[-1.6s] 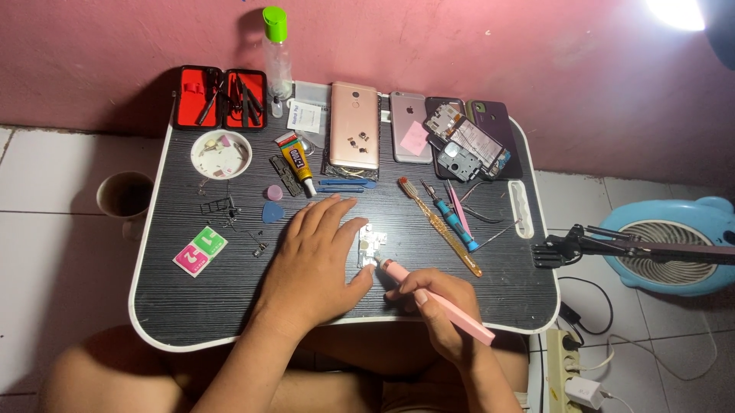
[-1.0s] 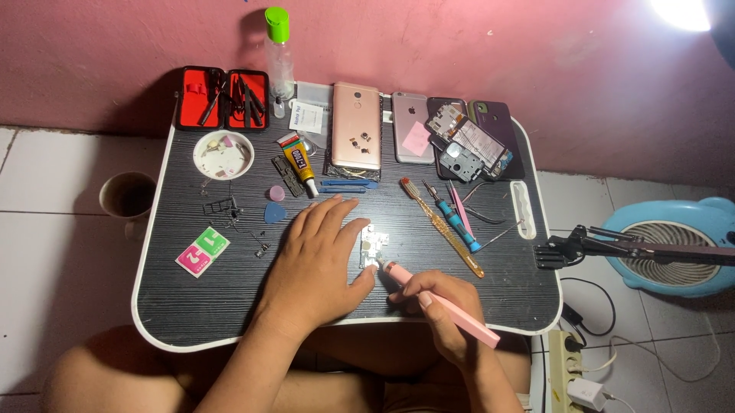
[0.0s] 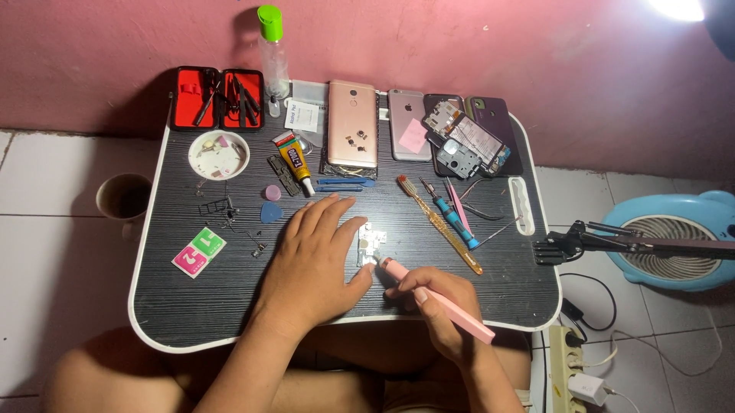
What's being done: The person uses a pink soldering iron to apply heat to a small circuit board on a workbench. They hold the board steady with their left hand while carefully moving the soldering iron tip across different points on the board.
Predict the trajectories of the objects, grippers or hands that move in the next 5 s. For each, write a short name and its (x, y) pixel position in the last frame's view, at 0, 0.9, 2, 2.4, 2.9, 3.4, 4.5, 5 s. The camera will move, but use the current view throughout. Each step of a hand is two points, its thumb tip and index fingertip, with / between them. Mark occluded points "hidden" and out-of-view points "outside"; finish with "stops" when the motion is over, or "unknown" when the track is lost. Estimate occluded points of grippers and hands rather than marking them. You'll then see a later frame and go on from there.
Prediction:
pink soldering iron: (438, 301) (437, 300) (437, 303) (435, 300) (438, 301) (479, 244) (469, 318) (451, 324)
left hand: (369, 266)/(363, 220) (368, 266)/(363, 219) (368, 265)/(363, 218) (367, 264)/(363, 217) (367, 264)/(363, 217) (369, 248)/(367, 206) (378, 265)/(399, 225) (379, 267)/(392, 230)
right hand: (417, 291)/(399, 296) (416, 289)/(397, 295) (416, 296)/(399, 298) (413, 292)/(398, 296) (415, 290)/(398, 296) (456, 230)/(454, 206) (440, 298)/(428, 309) (425, 302)/(416, 307)

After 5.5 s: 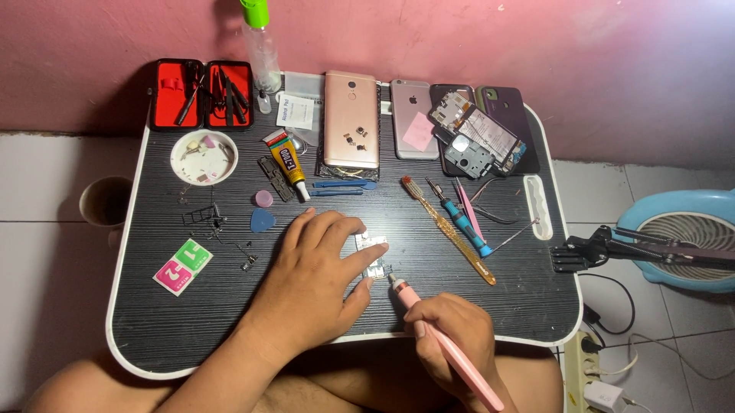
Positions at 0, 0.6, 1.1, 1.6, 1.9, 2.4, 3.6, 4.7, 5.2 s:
right hand: (419, 322)/(410, 327) (420, 320)/(411, 323) (424, 319)/(414, 318) (432, 316)/(421, 315) (425, 312)/(416, 313) (424, 311)/(415, 312) (434, 307)/(414, 309) (431, 307)/(413, 306) (426, 309)/(408, 308)

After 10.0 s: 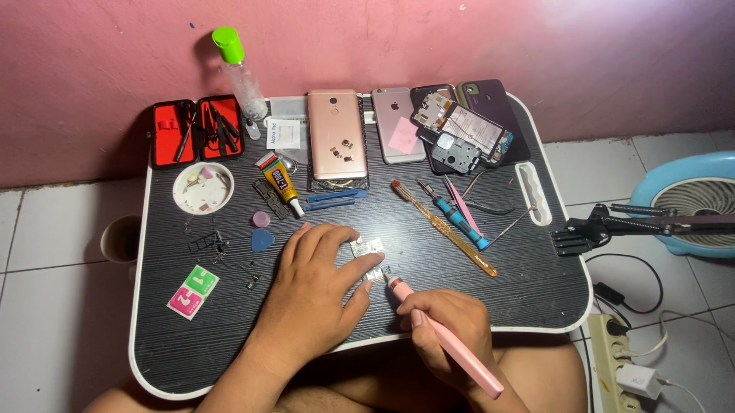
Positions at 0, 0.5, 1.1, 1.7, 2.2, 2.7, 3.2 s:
pink soldering iron: (443, 335) (448, 338) (442, 338) (466, 276) (458, 281) stops
left hand: (364, 286)/(378, 257) (365, 286)/(379, 257) (364, 286)/(380, 257) (367, 287)/(370, 231) (367, 288)/(368, 230) stops
right hand: (417, 313)/(402, 315) (421, 316)/(406, 319) (416, 317)/(400, 319) (432, 267)/(419, 282) (423, 273)/(412, 285) (419, 273)/(409, 286) (417, 273)/(405, 286)

